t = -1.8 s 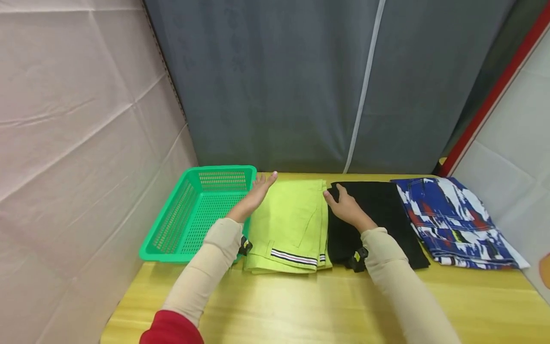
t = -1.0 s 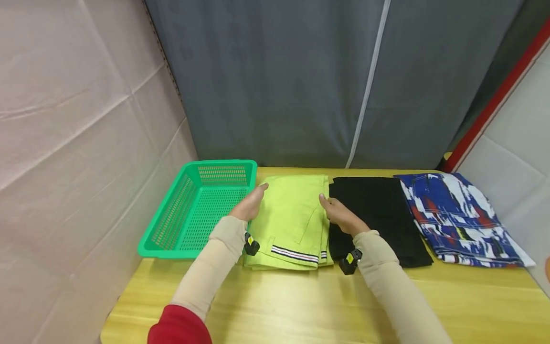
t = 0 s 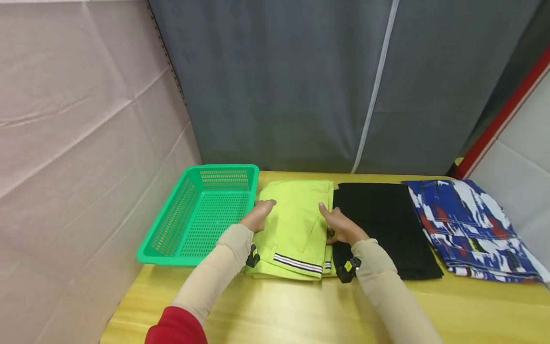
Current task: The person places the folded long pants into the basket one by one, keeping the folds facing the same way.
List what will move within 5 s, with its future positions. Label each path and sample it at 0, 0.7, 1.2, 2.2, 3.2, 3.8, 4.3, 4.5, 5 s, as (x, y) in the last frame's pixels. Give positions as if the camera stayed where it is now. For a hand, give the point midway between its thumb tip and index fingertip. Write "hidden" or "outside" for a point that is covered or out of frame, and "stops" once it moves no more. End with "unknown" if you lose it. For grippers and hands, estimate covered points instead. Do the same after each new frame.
folded lime green pants: (296, 227) (297, 230) (297, 233) (297, 233) (300, 232) (310, 234) (309, 229) (306, 228) (290, 218)
left hand: (266, 203) (273, 207) (278, 209) (271, 210) (268, 214) (279, 221) (275, 211) (270, 206) (253, 191)
right hand: (329, 207) (322, 219) (314, 220) (317, 223) (320, 216) (330, 213) (330, 209) (326, 206) (316, 196)

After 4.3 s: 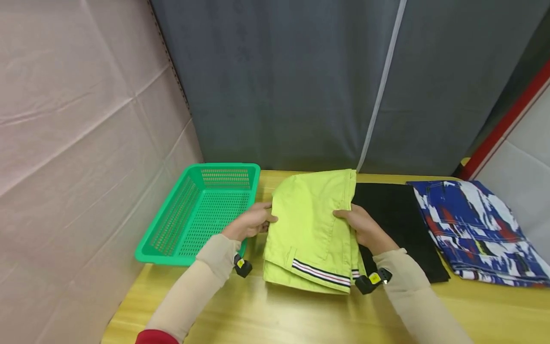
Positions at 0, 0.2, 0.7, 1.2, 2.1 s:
folded lime green pants: (312, 230) (309, 229) (293, 219) (281, 210) (271, 194)
left hand: (277, 212) (272, 206) (255, 191) (238, 185) (222, 165)
right hand: (334, 210) (330, 207) (319, 197) (308, 186) (301, 167)

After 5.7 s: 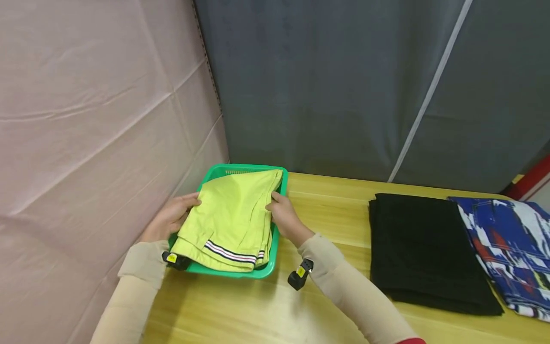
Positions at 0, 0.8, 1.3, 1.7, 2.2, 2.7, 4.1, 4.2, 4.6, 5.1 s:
left hand: (201, 197) (209, 217) (210, 226) (211, 225) (228, 221) (270, 219) (385, 244) (386, 245) (385, 246) (391, 251)
right hand: (269, 198) (262, 236) (267, 239) (265, 239) (295, 206) (366, 201) (479, 250) (476, 253) (468, 259) (464, 260)

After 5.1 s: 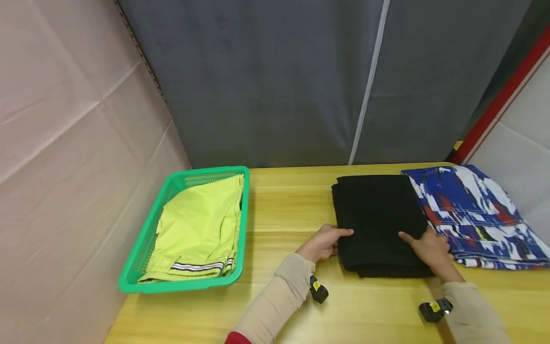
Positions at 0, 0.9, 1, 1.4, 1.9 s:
folded black pants: (382, 225) (380, 229) (380, 228) (376, 226) (365, 217)
left hand: (355, 232) (355, 235) (353, 235) (347, 232) (332, 220)
right hand: (419, 229) (421, 229) (422, 228) (418, 226) (406, 216)

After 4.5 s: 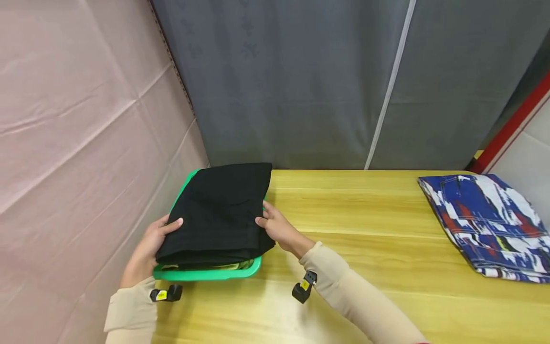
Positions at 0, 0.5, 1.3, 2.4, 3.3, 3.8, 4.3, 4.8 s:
left hand: (181, 215) (172, 221) (173, 217) (184, 226) (226, 219) (303, 213) (396, 230) (434, 248)
right hand: (257, 209) (248, 212) (243, 223) (238, 239) (271, 223) (371, 199) (483, 210) outside

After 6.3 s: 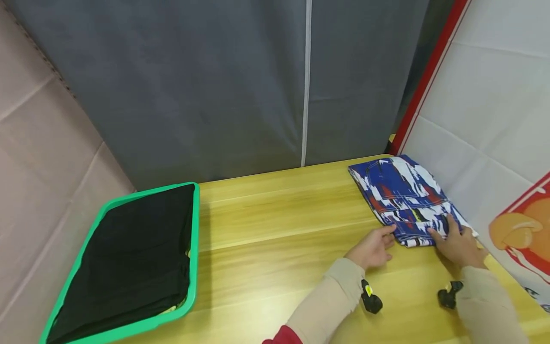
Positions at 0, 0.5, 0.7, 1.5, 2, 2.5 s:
folded blue patterned pants: (405, 199) (417, 202) (427, 205) (423, 204) (425, 204) (427, 207)
left hand: (397, 231) (400, 227) (413, 231) (406, 232) (405, 231) (401, 227)
right hand: (445, 221) (456, 218) (459, 216) (454, 222) (457, 218) (453, 214)

